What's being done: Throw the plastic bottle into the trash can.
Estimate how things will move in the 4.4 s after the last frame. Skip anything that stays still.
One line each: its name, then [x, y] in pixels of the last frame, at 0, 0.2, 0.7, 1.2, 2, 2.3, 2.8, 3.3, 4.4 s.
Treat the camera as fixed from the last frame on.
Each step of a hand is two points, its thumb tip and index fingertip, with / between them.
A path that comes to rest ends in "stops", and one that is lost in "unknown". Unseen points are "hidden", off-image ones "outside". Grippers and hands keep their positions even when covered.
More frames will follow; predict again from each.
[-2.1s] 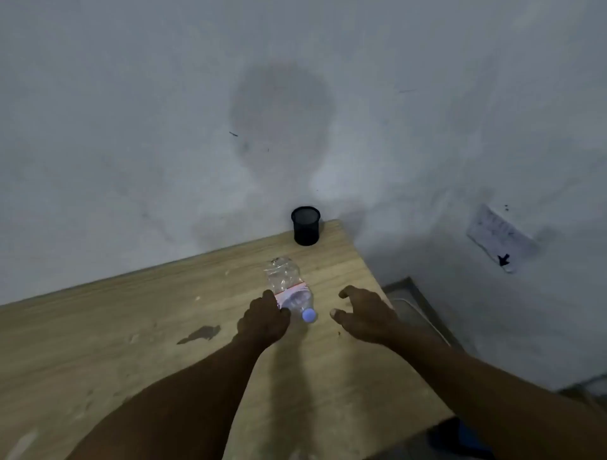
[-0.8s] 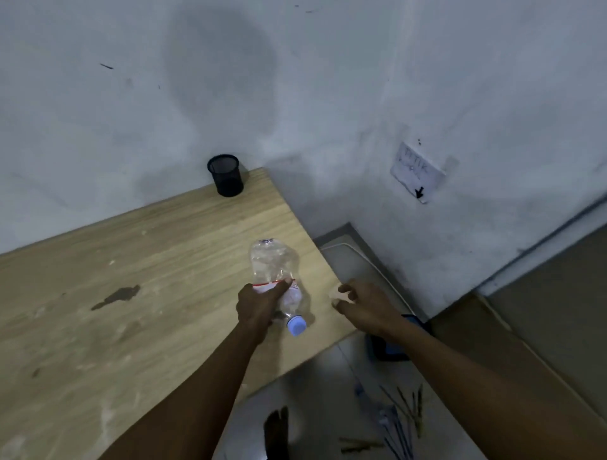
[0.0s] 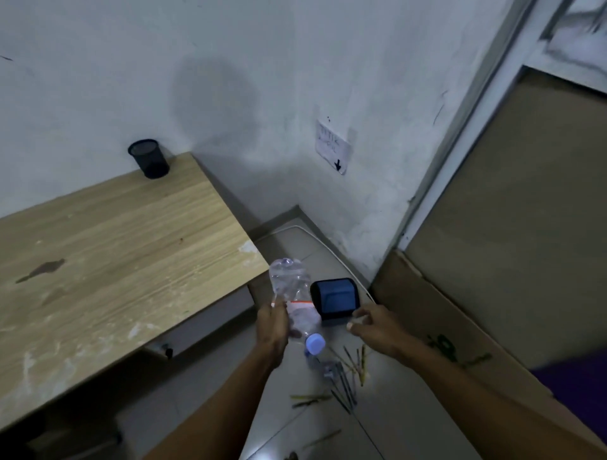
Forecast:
clear plastic bottle with red and white label: [297, 304] [316, 303] [351, 297] [337, 306] [335, 310] [338, 311] [328, 307] hidden hidden
crumpled clear plastic bottle with blue cap: [327, 368] [327, 368] [327, 368] [327, 368] [327, 368] [327, 368] hidden hidden [325, 351]
left hand: [281, 298]/[292, 310] [301, 308]/[310, 313] [338, 294]/[339, 299] [334, 301]/[330, 304] [335, 311]/[327, 304] [340, 310]/[332, 306] [347, 303]/[343, 302] [339, 304]/[335, 301] [314, 343]/[312, 345]
right hand: [346, 323]/[353, 315] [364, 321]/[369, 315] [400, 302]/[397, 297] [369, 311]/[366, 303] [351, 298]/[350, 282] [349, 298]/[350, 284] [352, 290]/[351, 286] [352, 290]/[353, 280] [353, 290]/[352, 280]

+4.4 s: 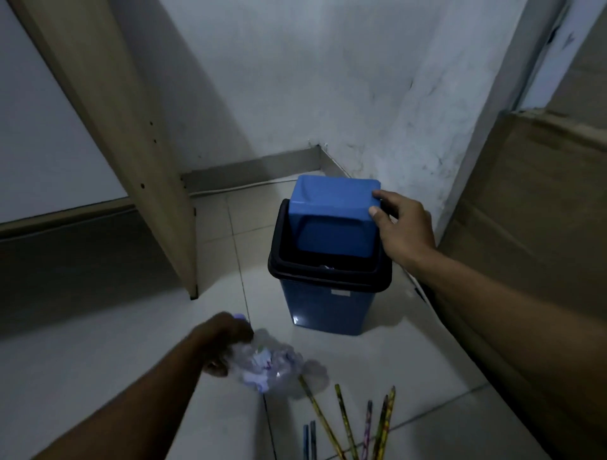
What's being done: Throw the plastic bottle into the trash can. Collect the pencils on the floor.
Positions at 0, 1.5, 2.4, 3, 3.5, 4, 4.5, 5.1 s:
blue trash can swing lid: [335, 207] [340, 199] [336, 229] stops
small bunch of mostly yellow pencils: [385, 425] [385, 425] [385, 425] [385, 425] outside outside outside [288, 452]
left hand: [251, 341]/[244, 344] [332, 251]/[319, 258] [283, 236]/[286, 237] [252, 280]/[243, 266] [270, 431]/[272, 413] [273, 424]/[276, 406] [312, 431]/[312, 427] [307, 424]/[308, 437]
right hand: [372, 209]/[375, 192] [377, 212]/[382, 189] [381, 200]/[383, 188] [340, 314]/[344, 304] [372, 412]/[388, 424] [376, 423]/[397, 414] [378, 440]/[385, 440] [340, 430]/[367, 419]

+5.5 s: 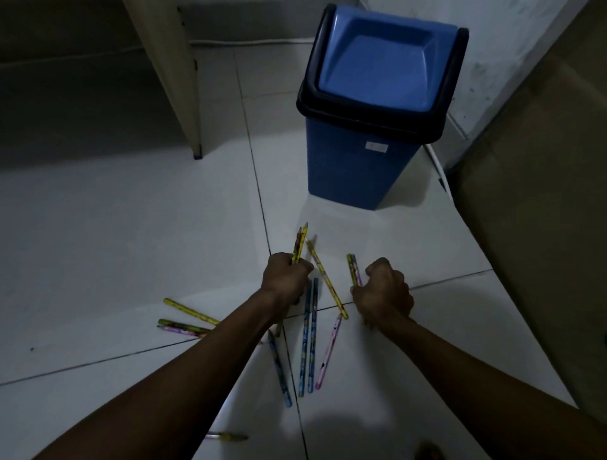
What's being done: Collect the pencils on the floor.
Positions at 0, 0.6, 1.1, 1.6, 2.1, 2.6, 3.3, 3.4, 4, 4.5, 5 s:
small bunch of mostly yellow pencils: [290, 275] [299, 285] [262, 276] [258, 286] [250, 297] [217, 314] [263, 338] [265, 335] [262, 312] [157, 327] [100, 387]
bunch of blue, pink and yellow pencils: [313, 332] [313, 332] [322, 280] [342, 289] [350, 327] [311, 338] [322, 329] [329, 322] [299, 333] [271, 319] [199, 334]
left hand: [307, 265]/[307, 272] [327, 265]/[326, 281] [270, 244]/[281, 263] [273, 264]/[279, 275] [275, 280]/[266, 289] [243, 293]/[239, 306] [287, 356]/[265, 343] [285, 346]/[271, 347] [301, 296]/[288, 322] [180, 296]/[181, 311] [141, 353]/[137, 371]
right hand: [353, 287]/[369, 274] [342, 290]/[354, 275] [319, 280]/[332, 277] [349, 296]/[350, 282] [337, 324]/[351, 333] [297, 320]/[324, 331] [323, 306]/[323, 322] [332, 307]/[326, 319] [297, 300]/[283, 316] [252, 318]/[273, 329] [208, 335]/[221, 318]

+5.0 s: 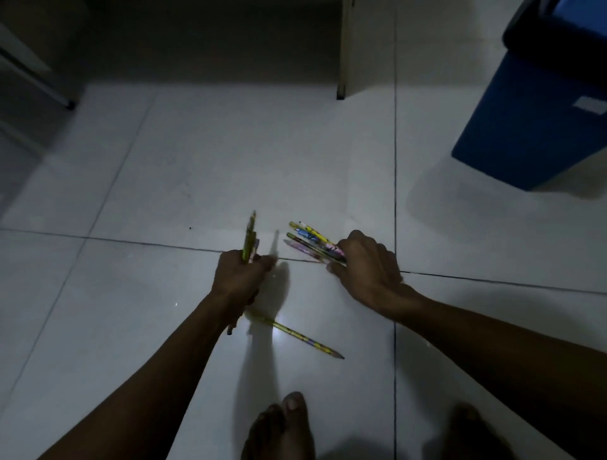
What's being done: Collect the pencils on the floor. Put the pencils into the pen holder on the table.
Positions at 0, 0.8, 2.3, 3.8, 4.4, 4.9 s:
small bunch of mostly yellow pencils: [243, 270] [236, 286] [308, 234] hidden hidden hidden
bunch of blue, pink and yellow pencils: [334, 253] [340, 257] [351, 258] hidden hidden hidden
left hand: [273, 256]/[269, 269] [248, 298]/[250, 294] [339, 217]/[337, 234] unknown
right hand: [327, 261]/[339, 251] [349, 268]/[348, 248] [330, 256]/[322, 261] unknown

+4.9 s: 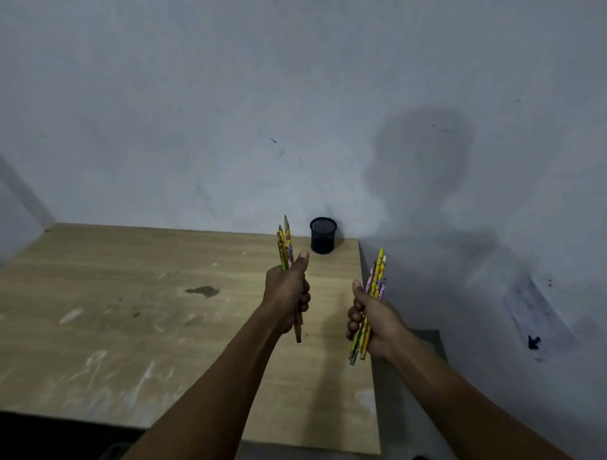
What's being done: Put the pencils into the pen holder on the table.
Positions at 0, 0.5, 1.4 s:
small bunch of mostly yellow pencils: [290, 279] [296, 205] [312, 221]
bunch of blue, pink and yellow pencils: [369, 304] [356, 221] [339, 218]
left hand: [306, 252]/[296, 275] [301, 190]/[308, 206] [316, 208]/[314, 219]
right hand: [351, 281]/[360, 307] [348, 209]/[346, 219] [328, 210]/[328, 216]

